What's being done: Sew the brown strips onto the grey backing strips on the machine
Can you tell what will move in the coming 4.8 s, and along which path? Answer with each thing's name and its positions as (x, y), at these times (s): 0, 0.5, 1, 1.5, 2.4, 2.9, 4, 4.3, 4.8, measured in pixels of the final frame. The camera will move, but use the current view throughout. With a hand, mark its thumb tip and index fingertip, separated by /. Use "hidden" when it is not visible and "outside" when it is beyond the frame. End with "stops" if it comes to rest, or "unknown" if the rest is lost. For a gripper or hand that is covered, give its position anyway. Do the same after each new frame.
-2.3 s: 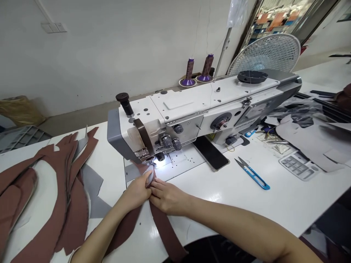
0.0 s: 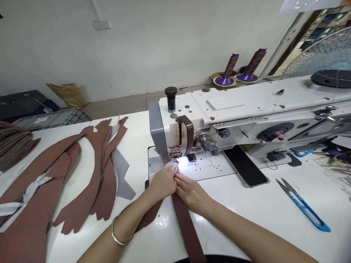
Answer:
long brown strip: (184, 219) (184, 226) (181, 224) (178, 224) (173, 218) (173, 212) (171, 215) (169, 205) (177, 174)
curved brown strip with grey back: (152, 213) (151, 227) (152, 216) (152, 215) (152, 212) (155, 205) (168, 170) (167, 166) (169, 164)
left hand: (171, 181)/(177, 168) (172, 186)/(175, 174) (172, 178)/(176, 169) (173, 177)/(175, 169) (172, 174)/(176, 168) (172, 174)/(176, 168) (173, 186)/(177, 174) (172, 180)/(177, 172) (172, 175)/(176, 176)
right hand: (174, 189)/(170, 187) (178, 194)/(174, 188) (177, 189)/(174, 183) (176, 191)/(173, 184) (176, 187)/(173, 182) (176, 188)/(172, 182) (174, 197)/(171, 187) (172, 191)/(170, 182) (171, 194)/(169, 185)

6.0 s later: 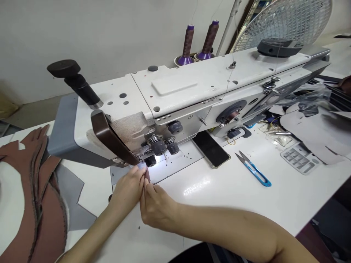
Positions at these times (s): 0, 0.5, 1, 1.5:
long brown strip: (147, 175) (145, 169) stops
right hand: (146, 197)/(140, 187) (145, 185)/(140, 178) (146, 184)/(141, 179) (147, 181)/(141, 176)

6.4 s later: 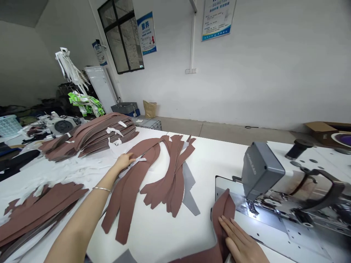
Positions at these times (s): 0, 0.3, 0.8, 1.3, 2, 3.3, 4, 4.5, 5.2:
long brown strip: (222, 230) (222, 233) (220, 237) (208, 253) outside (243, 258) (246, 258) outside (243, 262)
wide grey-backed strip: (120, 186) (119, 177) (150, 151) (160, 209) (178, 213) (202, 243) (202, 243) (192, 219) (202, 216)
left hand: (133, 157)/(131, 155) (135, 159)/(133, 159) (140, 150)/(143, 146) (187, 225)/(202, 214) (227, 220)/(230, 214) (241, 221)/(248, 212) (244, 221)/(251, 213) (244, 223)/(249, 216) (247, 219)/(250, 214)
right hand: (234, 241)/(228, 245) (235, 243)/(228, 247) (235, 244)/(229, 249) (226, 243)/(226, 246) (235, 244)/(233, 242) (260, 242)/(252, 239) (264, 243)/(256, 239) (267, 243)/(259, 242) (262, 240)/(255, 235)

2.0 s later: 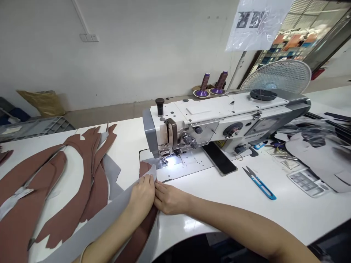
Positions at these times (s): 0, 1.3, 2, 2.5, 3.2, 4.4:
long brown strip: (144, 230) (159, 205) (159, 203) (161, 211) stops
wide grey-backed strip: (107, 216) (137, 218) (137, 218) (123, 207) (133, 197) (141, 219)
left hand: (148, 185)/(153, 177) (159, 177)/(164, 165) (160, 175)/(165, 166) (160, 177)/(164, 168) (161, 173)/(165, 167) (162, 175)/(164, 169)
right hand: (155, 199)/(155, 197) (168, 183)/(165, 185) (169, 183)/(166, 183) (170, 182)/(168, 183) (168, 181)/(166, 180) (167, 180)/(167, 181)

